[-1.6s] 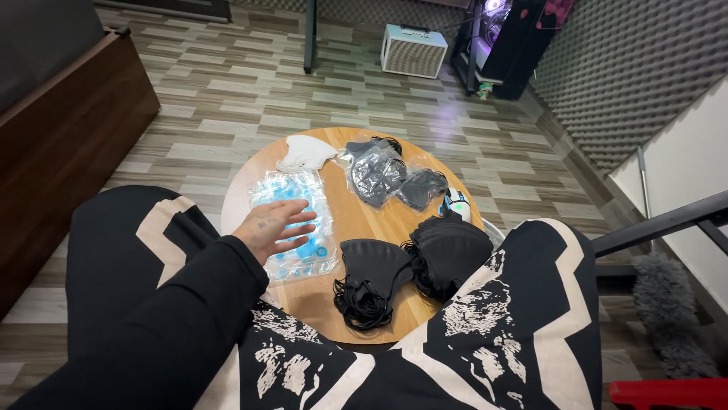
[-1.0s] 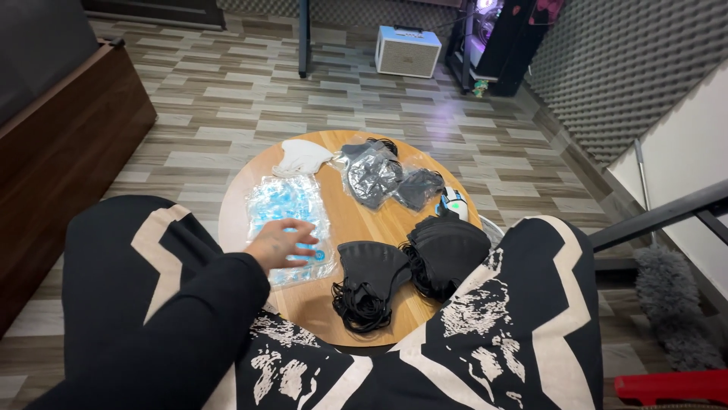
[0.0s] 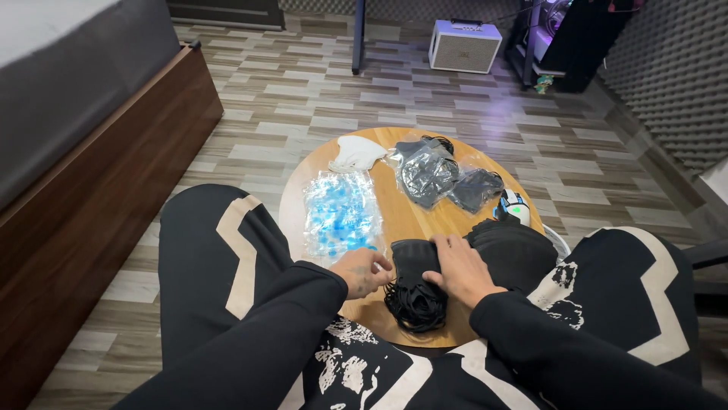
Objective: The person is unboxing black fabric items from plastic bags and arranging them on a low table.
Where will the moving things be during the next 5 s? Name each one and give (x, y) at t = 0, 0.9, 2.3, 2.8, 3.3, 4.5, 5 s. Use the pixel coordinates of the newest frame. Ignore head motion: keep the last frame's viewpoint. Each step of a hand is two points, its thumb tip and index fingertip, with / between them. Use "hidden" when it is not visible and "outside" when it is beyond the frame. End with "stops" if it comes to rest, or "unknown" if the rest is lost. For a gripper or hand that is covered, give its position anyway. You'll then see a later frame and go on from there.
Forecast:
black face mask stack: (416, 262) (422, 242) (378, 233) (379, 231) (406, 246) (404, 244) (385, 232)
black face mask: hidden (435, 289) (444, 247) (409, 245) (414, 252) hidden hidden
left hand: (387, 273)/(384, 268) (428, 235)/(412, 226) (379, 224)/(368, 232) (401, 232)/(394, 237) (400, 219)/(402, 239) (407, 237)/(402, 248) (382, 223)/(375, 231)
right hand: (427, 273)/(434, 242) (444, 223)/(435, 222) (458, 231)/(459, 226) (413, 230)/(412, 229) (418, 229)/(422, 222) (417, 216)/(410, 220) (423, 268)/(428, 243)

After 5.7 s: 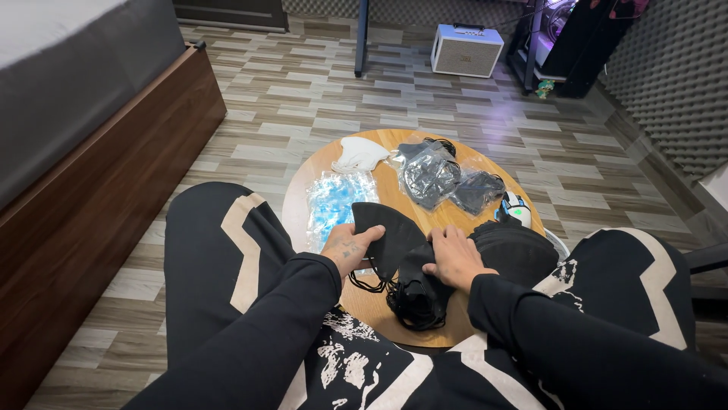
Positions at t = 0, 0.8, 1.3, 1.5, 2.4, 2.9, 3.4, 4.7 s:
black face mask stack: (389, 232) (383, 227) (382, 211) (395, 231) (411, 237) (409, 235) (383, 220) (370, 213)
black face mask: (417, 264) (433, 251) (401, 243) (405, 240) hidden hidden hidden hidden
black face mask: hidden hidden hidden hidden hidden hidden (418, 264) (456, 234)
left hand: (387, 226)/(380, 232) (382, 220)/(374, 228) (393, 220)/(389, 225) (407, 220)/(403, 232) (381, 197)/(385, 194) (384, 192)/(398, 201) (374, 207)/(370, 218) (367, 204)/(362, 216)
right hand: (424, 267)/(431, 241) (444, 228)/(441, 230) (408, 223)/(413, 219) (411, 220)/(419, 215) (425, 210)/(412, 215) (423, 207)/(411, 210) (425, 254)/(430, 236) (470, 216)/(465, 213)

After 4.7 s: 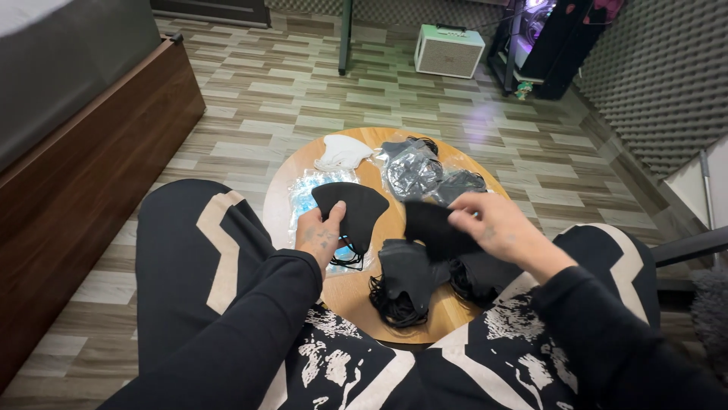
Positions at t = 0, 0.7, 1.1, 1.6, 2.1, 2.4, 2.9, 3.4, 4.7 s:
black face mask stack: (353, 211) (378, 227) (391, 234) (391, 235) (387, 230) (383, 240) (373, 233) stops
black face mask: (438, 230) (392, 231) hidden hidden hidden hidden hidden hidden hidden
black face mask: (407, 269) (407, 269) (407, 269) (407, 269) (407, 269) (407, 269) (407, 269) (395, 264) (380, 240)
left hand: (350, 201)/(345, 214) (385, 205)/(389, 230) (380, 201)/(386, 224) (362, 195)/(367, 198) (360, 185)/(371, 193) (383, 221)/(386, 234) (368, 216)/(360, 224) (373, 223)/(367, 229) (388, 211)/(385, 231)
right hand: (452, 212)/(447, 210) (403, 212)/(409, 210) (399, 204)/(402, 202) (402, 212)/(389, 217) (396, 207)/(387, 214) (387, 206)/(383, 211) (405, 270)/(412, 248) (409, 258)/(415, 241) (392, 218)/(397, 213)

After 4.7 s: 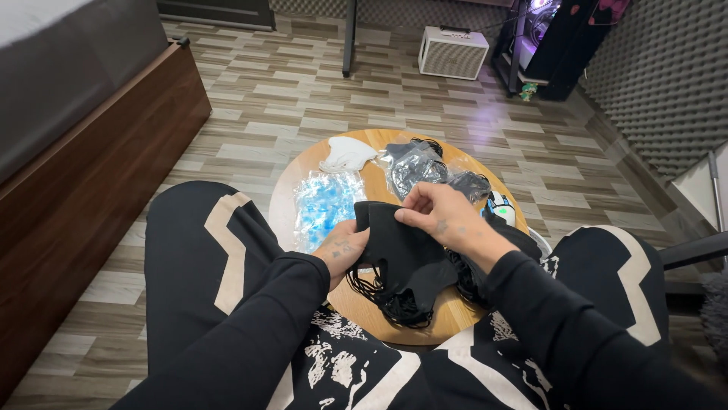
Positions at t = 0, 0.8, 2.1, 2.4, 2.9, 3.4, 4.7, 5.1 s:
black face mask stack: (381, 231) (394, 241) (381, 227) (376, 225) (378, 227) (377, 228) (382, 225) (395, 233)
black face mask: hidden hidden (415, 268) (415, 268) (408, 261) (411, 261) (392, 231) hidden
left hand: (396, 213)/(393, 233) (389, 208)/(391, 229) (379, 221)/(375, 230) (369, 215)/(366, 223) (369, 218)/(368, 225) (369, 218)/(368, 225) (392, 210)/(391, 225) (378, 195)/(393, 221)
right hand: (400, 219)/(404, 214) (405, 210)/(404, 218) (419, 210)/(415, 225) (416, 257)/(419, 240) (416, 257)/(422, 244) (420, 242)/(421, 240) (395, 203)/(405, 201) (400, 203)/(411, 203)

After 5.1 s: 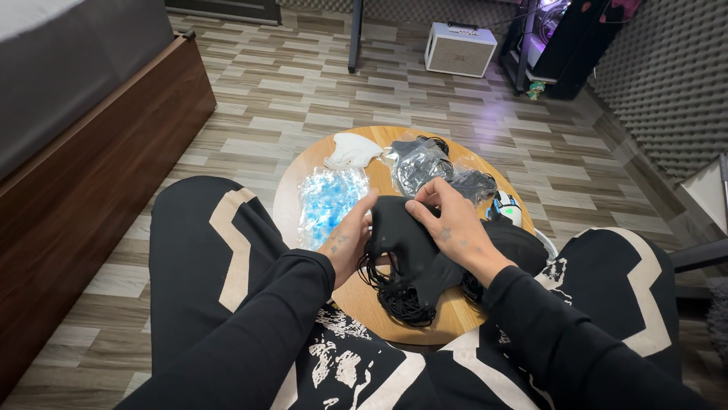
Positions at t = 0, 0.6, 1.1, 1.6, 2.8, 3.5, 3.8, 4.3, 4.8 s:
black face mask stack: (402, 232) (405, 228) (404, 230) (395, 233) (384, 227) (383, 211) (377, 207) (398, 228) (403, 231)
black face mask: hidden hidden hidden (430, 275) (422, 261) (411, 257) (404, 236) (403, 229) hidden
left hand: (386, 194)/(400, 221) (380, 185)/(379, 197) (373, 188)/(382, 189) (394, 215)/(391, 227) (379, 211)/(374, 219) (383, 202)/(376, 213) (392, 201)/(391, 218) (394, 196)/(398, 213) (389, 196)/(392, 206)
right hand: (408, 202)/(418, 202) (419, 202)/(411, 209) (413, 204)/(403, 211) (405, 199)/(403, 202) (431, 241)/(434, 240) (414, 229)/(409, 227) (403, 216)/(407, 210) (403, 203)/(410, 201) (411, 196)/(409, 202)

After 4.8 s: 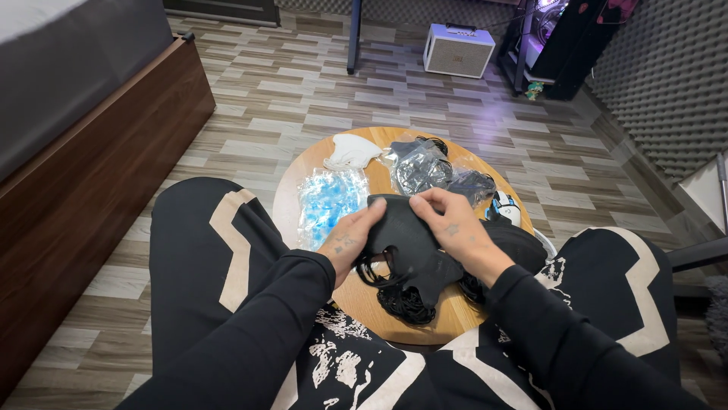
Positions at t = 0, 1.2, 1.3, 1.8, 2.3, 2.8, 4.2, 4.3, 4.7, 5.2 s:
black face mask stack: (402, 232) (400, 233) (401, 235) (383, 223) (381, 221) (381, 222) (394, 228) (395, 228) (403, 231) (406, 232)
black face mask: hidden hidden hidden (414, 268) (414, 268) (417, 262) (402, 232) (402, 232) hidden hidden
left hand: (388, 198)/(390, 208) (383, 187)/(386, 203) (398, 207)/(401, 218) (375, 212)/(370, 217) (374, 212)/(366, 214) (374, 212)/(366, 215) (402, 210)/(403, 227) (403, 209)/(404, 227) (397, 203)/(404, 216) (378, 190)/(382, 185)
right hand: (410, 198)/(408, 204) (410, 197)/(404, 210) (408, 196)/(404, 208) (420, 248)/(424, 240) (421, 264)/(426, 244) (426, 249)/(433, 242) (405, 205)/(415, 201) (405, 205)/(415, 200) (413, 199)/(418, 193) (420, 201)/(414, 213)

